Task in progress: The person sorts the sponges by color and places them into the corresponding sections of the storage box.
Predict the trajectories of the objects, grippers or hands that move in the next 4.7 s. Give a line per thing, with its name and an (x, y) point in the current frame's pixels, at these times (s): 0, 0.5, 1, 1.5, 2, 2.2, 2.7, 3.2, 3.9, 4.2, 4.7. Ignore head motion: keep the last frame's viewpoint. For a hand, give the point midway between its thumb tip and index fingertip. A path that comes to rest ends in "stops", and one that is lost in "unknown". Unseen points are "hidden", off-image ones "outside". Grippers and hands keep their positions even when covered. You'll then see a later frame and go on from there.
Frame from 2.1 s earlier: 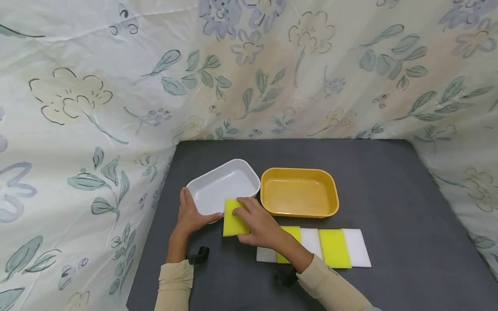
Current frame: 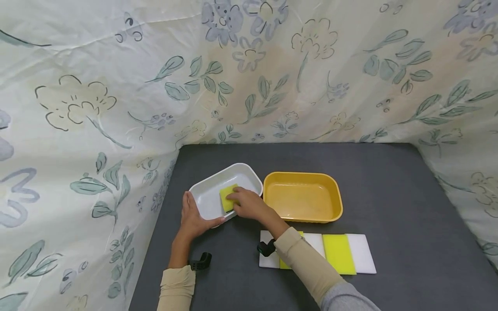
yellow sponge: (230, 199) (223, 200) (213, 205) stops
yellow sponge: (286, 262) (286, 262) (286, 262) (286, 262) (286, 262) (286, 262) (286, 262) (286, 262) (297, 253) (296, 255) (298, 258)
right hand: (231, 202) (227, 207) (219, 212) (215, 213) (216, 210) (223, 211) (245, 233) (282, 252) (291, 257) stops

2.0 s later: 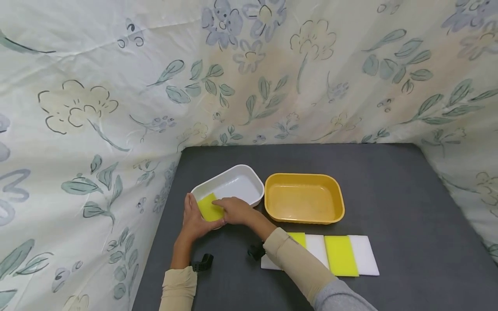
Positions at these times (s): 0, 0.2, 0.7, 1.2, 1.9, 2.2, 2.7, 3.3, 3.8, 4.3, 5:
yellow sponge: (297, 240) (297, 240) (297, 240) (297, 240) (292, 249) (292, 251) (293, 252) (287, 249) (271, 241) (249, 227) (237, 213)
right hand: (217, 211) (224, 211) (246, 233) (283, 252) (293, 258) (293, 257) (294, 260) (286, 258) (271, 250) (249, 233) (237, 217)

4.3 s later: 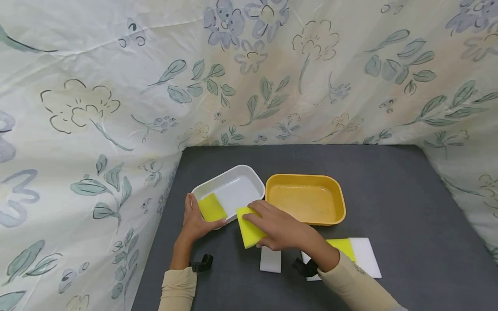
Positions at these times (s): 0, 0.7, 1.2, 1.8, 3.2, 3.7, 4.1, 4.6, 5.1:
yellow sponge: (251, 226) (239, 213) (235, 203) (236, 195) (228, 199) stops
right hand: (251, 233) (238, 217) (237, 206) (240, 203) (228, 214) (247, 232) (275, 254) (306, 256) (326, 261)

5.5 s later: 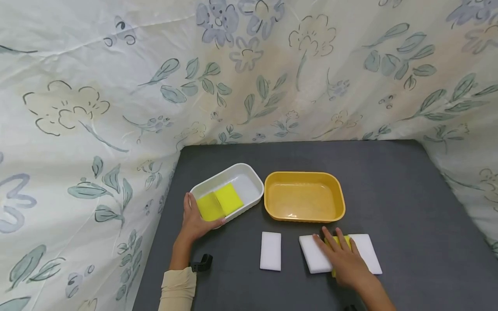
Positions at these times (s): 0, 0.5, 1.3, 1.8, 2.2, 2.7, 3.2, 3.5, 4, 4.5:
yellow sponge: (341, 253) (339, 252) (333, 248) (311, 235) (293, 226) (276, 211) (262, 197) (254, 194) (251, 190) (247, 188)
right hand: (329, 258) (330, 254) (327, 256) (309, 247) (292, 240) (279, 229) (262, 214) (255, 209) (251, 204) (247, 199)

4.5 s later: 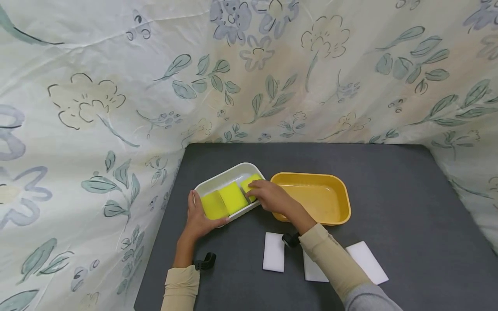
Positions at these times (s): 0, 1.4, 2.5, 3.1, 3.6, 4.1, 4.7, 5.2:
white sponge: (274, 252) (274, 252) (274, 252) (274, 252) (274, 252) (276, 253) (278, 254) (283, 241)
left hand: (211, 204) (212, 204) (212, 206) (232, 209) (284, 263) (280, 258) (284, 259) (290, 248)
right hand: (252, 198) (258, 197) (337, 205) (336, 206) unknown

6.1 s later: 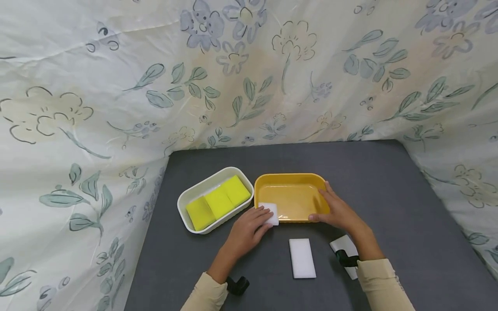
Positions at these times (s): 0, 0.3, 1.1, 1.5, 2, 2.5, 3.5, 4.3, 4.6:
white sponge: (268, 214) (268, 213) (269, 205) (269, 204) stops
left hand: (274, 221) (274, 217) (278, 215) (280, 216) (280, 215) (281, 217) (347, 257) (356, 257) (354, 257)

